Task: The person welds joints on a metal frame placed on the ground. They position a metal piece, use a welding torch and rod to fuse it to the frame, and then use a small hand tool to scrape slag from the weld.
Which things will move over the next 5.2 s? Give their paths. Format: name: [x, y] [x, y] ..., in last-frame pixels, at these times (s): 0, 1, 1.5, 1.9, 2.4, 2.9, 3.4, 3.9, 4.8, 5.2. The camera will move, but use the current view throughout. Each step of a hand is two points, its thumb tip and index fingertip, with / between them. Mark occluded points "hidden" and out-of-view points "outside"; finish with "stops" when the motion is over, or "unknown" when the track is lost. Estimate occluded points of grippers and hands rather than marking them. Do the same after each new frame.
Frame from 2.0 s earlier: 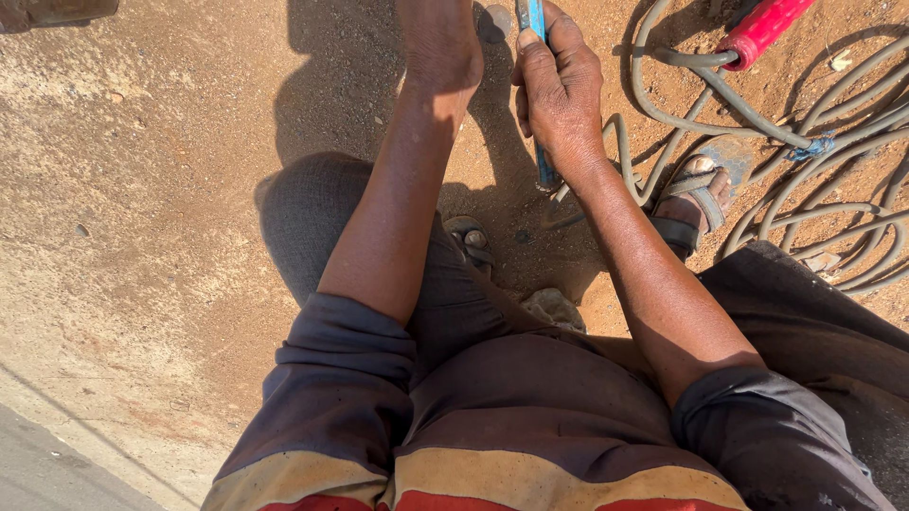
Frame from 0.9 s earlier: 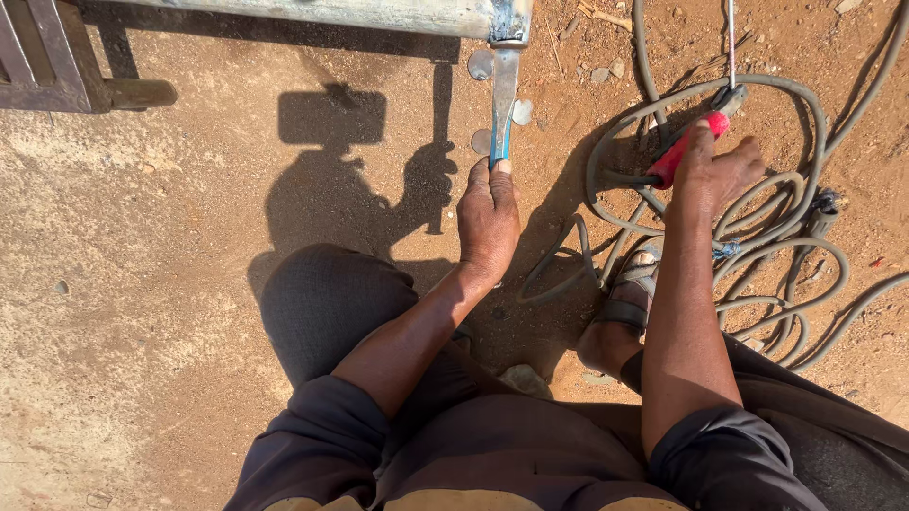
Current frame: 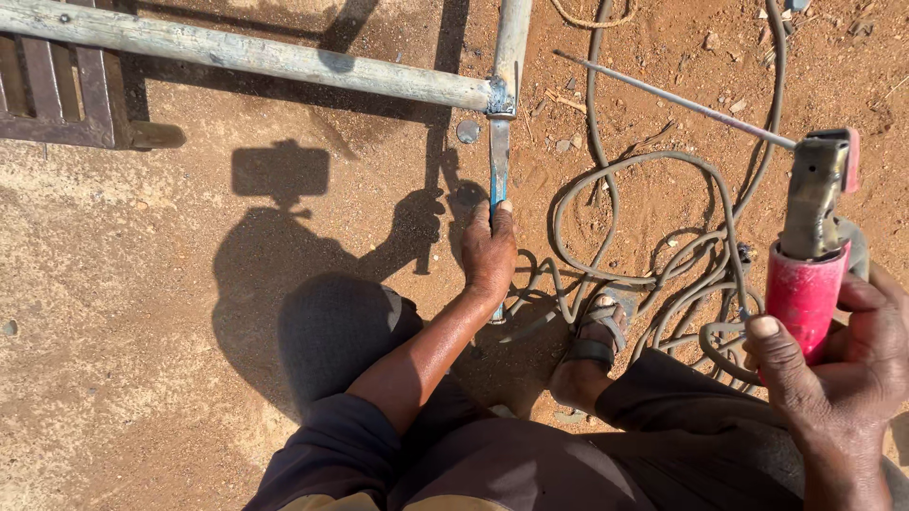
red electrode holder with welding rod: [810, 270] [698, 296] [699, 297] [698, 297] [697, 295] [697, 296] [697, 299] [698, 298] [696, 302] [703, 298]
grey welding cable: [717, 334] [739, 259] [741, 263] [743, 265] [743, 261] [745, 264] [744, 264] [745, 261] [606, 353] [613, 352]
right hand: [760, 323]/[827, 283] [668, 344]/[735, 281] [670, 346]/[738, 281] [669, 351]/[741, 282] [669, 345]/[737, 279] [671, 349]/[740, 281] [667, 349]/[741, 278] [667, 346]/[741, 276] [659, 350]/[723, 305] [668, 343]/[716, 296]

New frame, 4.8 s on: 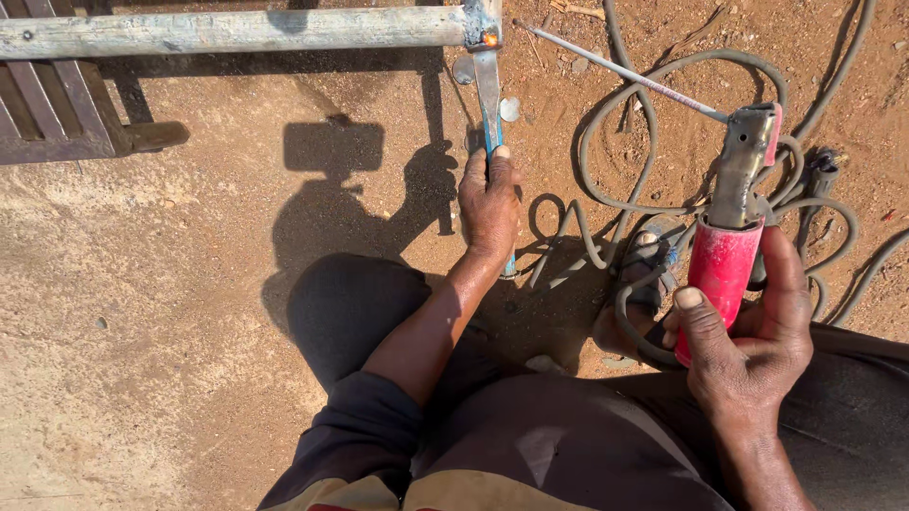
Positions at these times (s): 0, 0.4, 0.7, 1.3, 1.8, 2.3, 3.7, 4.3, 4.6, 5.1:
red electrode holder with welding rod: [729, 238] [730, 234] [725, 233] [706, 229] [724, 226] [700, 216] [741, 229] [702, 234] [696, 226] [697, 227]
grey welding cable: [625, 305] [632, 303] [636, 306] [638, 311] [627, 312] [601, 299] [606, 297] [623, 301] stops
right hand: [690, 296]/[773, 235] [701, 287]/[766, 224] [699, 285]/[757, 222] [684, 278]/[737, 220] [722, 260]/[733, 215] [670, 256]/[722, 196] [702, 278]/[761, 220] [676, 290]/[739, 229] [670, 282]/[730, 226] [669, 284]/[725, 225]

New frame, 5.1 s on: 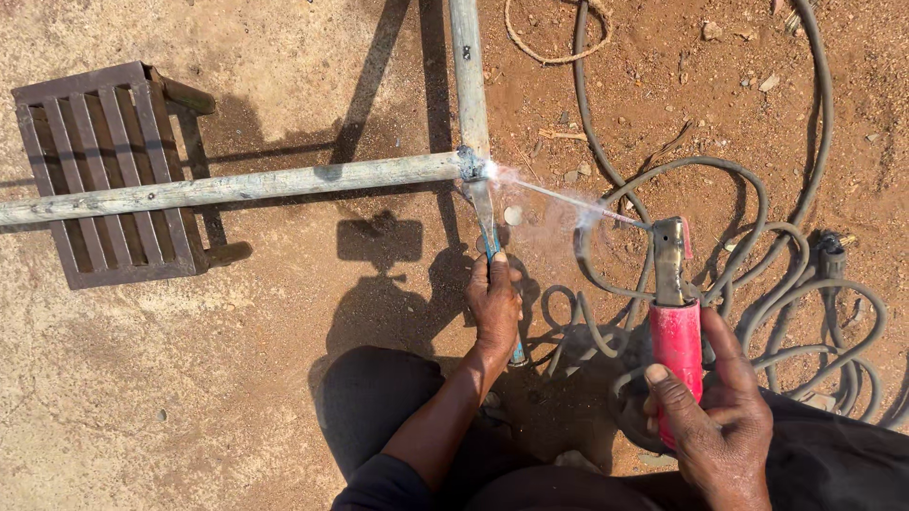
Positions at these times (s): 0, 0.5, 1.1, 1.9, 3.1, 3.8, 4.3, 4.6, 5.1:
blue-handled steel chisel: [494, 260] [498, 271] [497, 255] [504, 246] stops
red electrode holder with welding rod: [676, 321] [683, 329] [653, 357] [545, 380] [543, 375] stops
grey welding cable: [619, 395] [622, 402] [687, 322] [580, 356] [578, 349] stops
right hand: [657, 376]/[705, 318] [666, 376]/[718, 318] [638, 396]/[695, 343] [568, 420]/[566, 377] [567, 421]/[567, 375] stops

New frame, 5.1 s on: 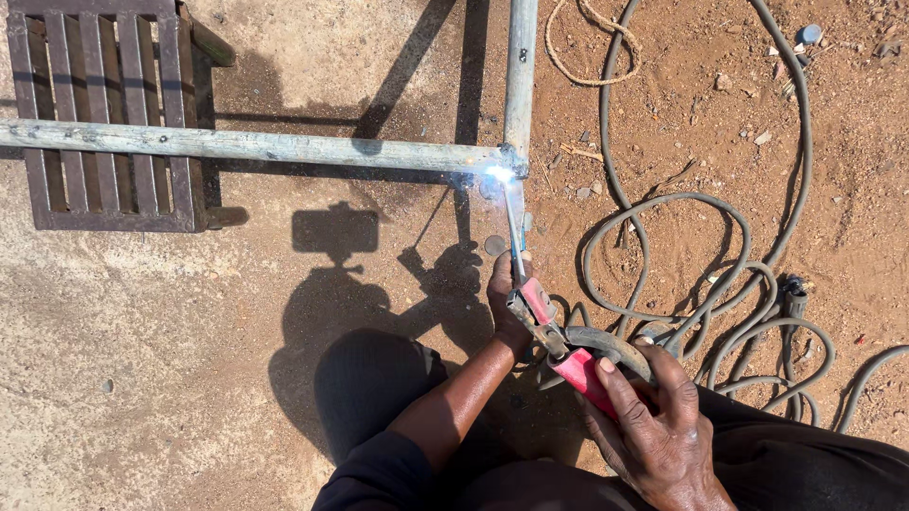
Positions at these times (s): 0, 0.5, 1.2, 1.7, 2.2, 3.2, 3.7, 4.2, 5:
red electrode holder with welding rod: [574, 365] [575, 379] [582, 356] [682, 308] [627, 349] [626, 337] [624, 337] [630, 340] [657, 342]
grey welding cable: [611, 343] [612, 358] [622, 335] [616, 396] [661, 320] [661, 311] [660, 313] [665, 315] [600, 384]
right hand: [583, 410]/[602, 364] [585, 417]/[602, 377] [590, 401]/[609, 356] [658, 356]/[706, 305] [609, 386]/[662, 338] [613, 381]/[663, 331] [610, 382]/[662, 333] [613, 384]/[665, 335] [642, 383]/[698, 339]

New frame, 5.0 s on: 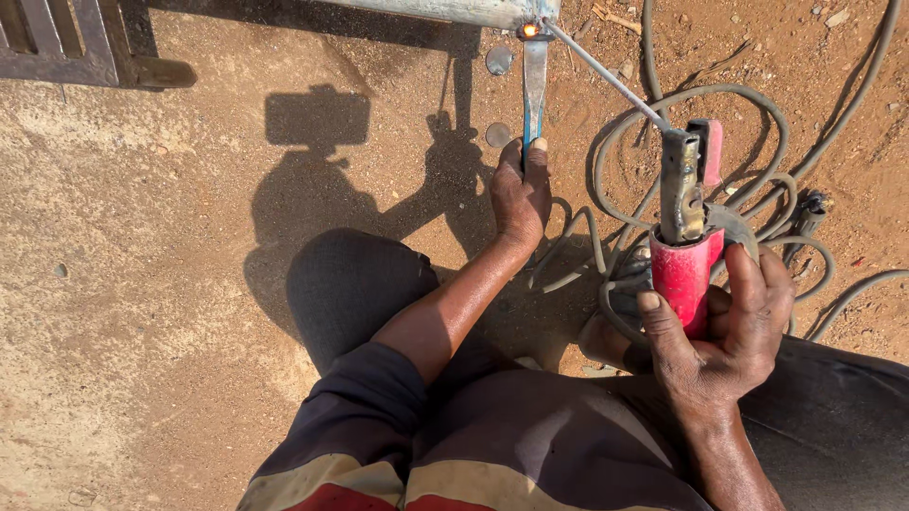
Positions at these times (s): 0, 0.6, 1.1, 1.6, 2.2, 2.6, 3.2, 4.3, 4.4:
blue-handled steel chisel: [531, 146] [528, 167] [476, 128] [493, 118] [509, 115] [508, 121] [457, 126] [471, 111] [462, 117]
red electrode holder with welding rod: [682, 253] [738, 239] [780, 234] [825, 254] [869, 284] [843, 275] [819, 258] [823, 145] [764, 167]
grey welding cable: [608, 295] [623, 291] [642, 288] [644, 293] [668, 305] [660, 307] [659, 301] [652, 150] [633, 158]
left hand: [540, 143]/[540, 155] [537, 168]/[541, 175] [486, 119]/[492, 123] [506, 132]/[491, 122] [502, 114]/[511, 84] [507, 127]/[504, 105] [468, 131]/[453, 119] [481, 116]/[452, 108] [471, 119]/[446, 110]
right hand: [654, 296]/[735, 252] [696, 287]/[794, 250] [725, 279]/[821, 240] [839, 285]/[800, 257] [877, 317]/[828, 287] [851, 307]/[812, 277] [815, 286]/[796, 268] [832, 124]/[818, 127] [783, 142]/[770, 143]

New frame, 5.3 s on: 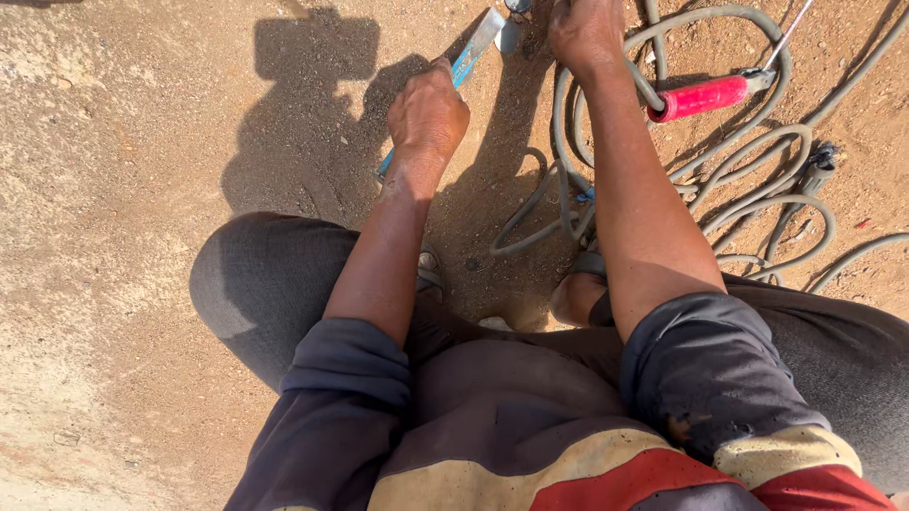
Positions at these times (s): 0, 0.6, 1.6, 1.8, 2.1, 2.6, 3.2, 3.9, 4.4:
blue-handled steel chisel: [443, 88] [447, 89] [465, 78] [459, 70] [440, 80] [444, 77] [423, 80] [430, 78] [420, 79]
small round metal disc: [518, 4] [518, 4] [518, 4] [518, 4] [518, 4] [518, 4] outside hidden hidden
left hand: [442, 100]/[439, 66] [450, 101]/[444, 68] [479, 85]/[466, 51] [466, 85]/[458, 56] [451, 83]/[443, 68] [449, 84]/[447, 62] [431, 84]/[422, 69] [436, 79]/[433, 65] [423, 78]/[424, 69]
right hand: outside/[568, 5] outside outside outside [537, 3]/outside outside [523, 17]/outside outside outside

